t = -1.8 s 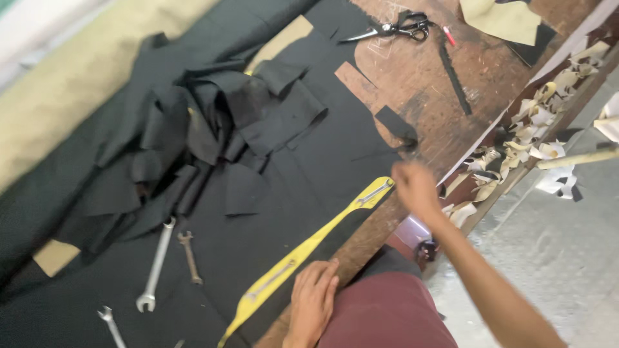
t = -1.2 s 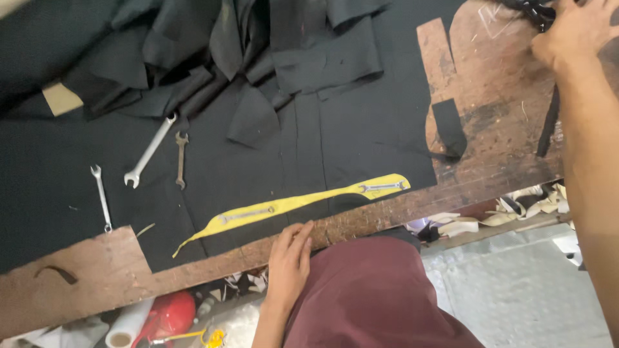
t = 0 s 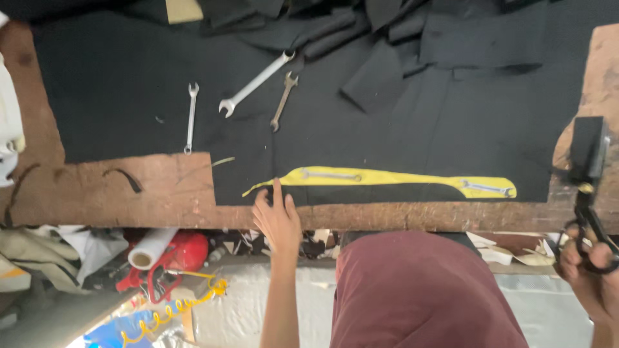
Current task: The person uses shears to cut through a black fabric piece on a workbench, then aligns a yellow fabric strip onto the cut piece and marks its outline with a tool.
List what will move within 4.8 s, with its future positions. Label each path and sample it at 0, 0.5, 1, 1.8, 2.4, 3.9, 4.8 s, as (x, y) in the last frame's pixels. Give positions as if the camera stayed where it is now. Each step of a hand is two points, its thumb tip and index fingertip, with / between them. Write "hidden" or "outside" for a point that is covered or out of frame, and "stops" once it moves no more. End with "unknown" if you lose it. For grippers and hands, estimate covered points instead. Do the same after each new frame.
black-handled tailor's shears: (587, 193) (524, 171) (454, 122) (480, 95) stops
rusty open-ended wrench: (283, 102) (283, 102) (283, 102) (283, 102) (283, 102) (273, 185) (278, 185)
long yellow pattern strip: (382, 177) (384, 179) (386, 181) (386, 174) (281, 181) (314, 177) (407, 175)
left hand: (290, 201)/(279, 184) (267, 202)/(255, 186) (264, 203)/(252, 185) (260, 205)/(245, 190) (260, 207)/(244, 194) stops
right hand: (601, 247)/(574, 244) (539, 218)/(523, 215) (468, 164)/(471, 144) (302, 194)/(276, 192) (271, 196)/(257, 191) (275, 187)/(272, 182) (284, 187)/(279, 176)

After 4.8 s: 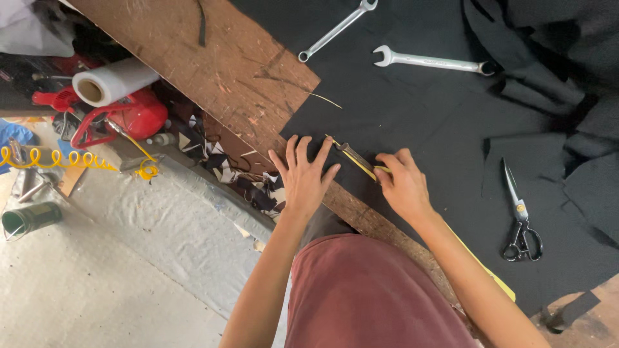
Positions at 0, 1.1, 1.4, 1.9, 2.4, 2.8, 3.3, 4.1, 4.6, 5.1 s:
black-handled tailor's shears: (520, 213) (520, 213) (520, 213) (497, 213) (494, 216) (498, 221) (506, 224) (501, 224) (498, 221) (497, 219)
rusty open-ended wrench: (360, 160) (395, 186) stops
left hand: (338, 168)/(329, 139) (356, 202)/(360, 187) (403, 248)/(413, 236) (442, 310)/(443, 297) (442, 303)/(440, 288) (425, 294)/(422, 279) (412, 282)/(411, 267) (402, 266)/(400, 253) (403, 255)/(402, 242) (399, 257)/(400, 243)
right hand: (376, 172)/(378, 159) (490, 231)/(488, 225) (544, 284)/(545, 282) (536, 274)/(555, 252) (531, 279)/(544, 266) (534, 283)/(547, 268) (535, 285)/(551, 270) (532, 284)/(545, 268) stops

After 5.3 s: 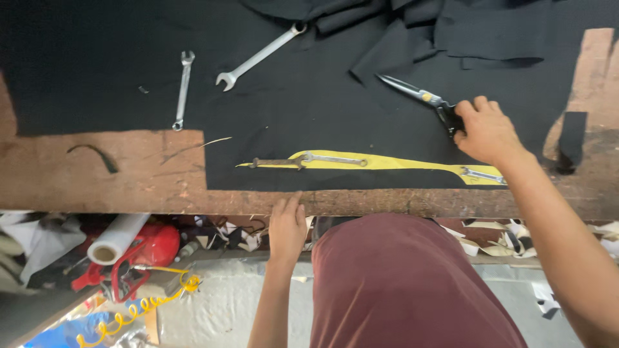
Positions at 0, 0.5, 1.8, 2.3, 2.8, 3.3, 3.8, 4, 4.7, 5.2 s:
black-handled tailor's shears: (430, 99) (435, 96) (453, 110) (451, 187) (434, 186) (424, 184) (427, 181) (429, 182) (422, 183) (414, 184)
left hand: (302, 207)/(300, 193) (255, 201)/(246, 183) (261, 208)/(245, 190) (334, 202)/(331, 192) (344, 197)/(339, 191) (357, 189)/(359, 185) (352, 194)/(352, 187) (353, 196)/(351, 188) (351, 199)/(350, 191) (350, 201)/(350, 193)
right hand: (462, 134)/(460, 112) (464, 134)/(464, 109) (492, 152)/(482, 133) (506, 195)/(480, 190) (478, 190)/(461, 190) (471, 189)/(448, 185) (481, 190)/(453, 184) (477, 191)/(454, 187) (471, 191)/(445, 186) (456, 195)/(435, 188)

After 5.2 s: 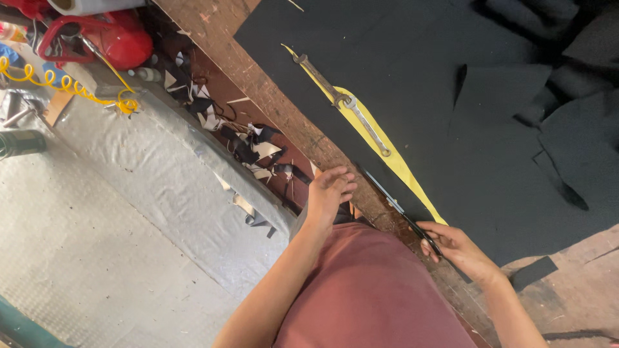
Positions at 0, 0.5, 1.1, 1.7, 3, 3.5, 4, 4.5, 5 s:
black-handled tailor's shears: (399, 210) (387, 202) (381, 195) (370, 183) (350, 163) (334, 146) (323, 136) (311, 121) (295, 105)
left hand: (342, 178)/(346, 171) (344, 176)/(347, 172) (341, 170)/(343, 164) (338, 158)/(339, 161) (327, 153)/(328, 155) (326, 156)/(326, 159) (325, 158)/(326, 161) stops
right hand: (425, 245)/(412, 226) (414, 237)/(401, 220) (408, 229)/(394, 211) (397, 216)/(384, 200) (373, 196)/(363, 180) (359, 179)/(350, 165) (345, 166)/(340, 156) (337, 153)/(326, 144) (321, 135)/(310, 127)

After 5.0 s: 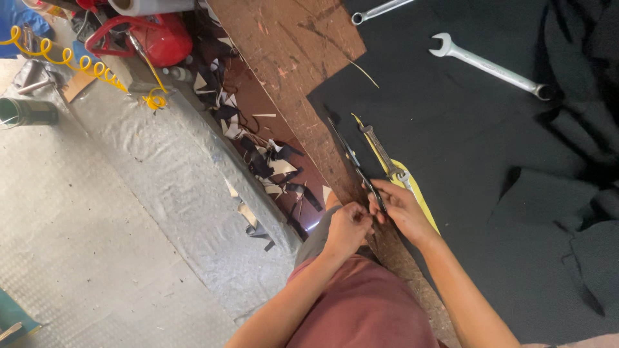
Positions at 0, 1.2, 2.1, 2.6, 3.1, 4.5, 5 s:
black-handled tailor's shears: (356, 162) (484, 201) outside outside (415, 341) stops
left hand: (368, 217)/(366, 219) (248, 219)/(237, 203) (455, 324)/(469, 329) (452, 316)/(471, 319) (451, 315)/(472, 317) (440, 312)/(461, 310) (431, 315)/(451, 310)
right hand: (377, 199)/(365, 186) (484, 247)/(466, 234) outside outside outside outside outside

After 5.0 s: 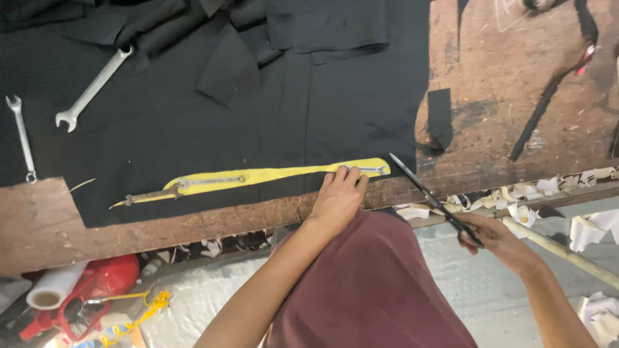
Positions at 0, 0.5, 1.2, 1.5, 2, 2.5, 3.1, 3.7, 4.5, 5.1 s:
black-handled tailor's shears: (430, 197) (440, 174) (460, 139) (460, 121) (462, 106) (448, 104) (436, 104) (420, 108) (401, 110) (379, 114)
left hand: (354, 198)/(362, 174) (366, 190)/(369, 167) (384, 178)/(378, 154) (388, 170)/(380, 149) (391, 165)/(382, 146) stops
right hand: (463, 231)/(450, 218) (482, 207)/(466, 197) (526, 155)/(493, 144) (531, 127)/(497, 119) (534, 103)/(499, 97) (512, 101)/(482, 95) (500, 100)/(469, 96) (476, 110)/(451, 106) (453, 110)/(431, 108) (420, 120)/(407, 113)

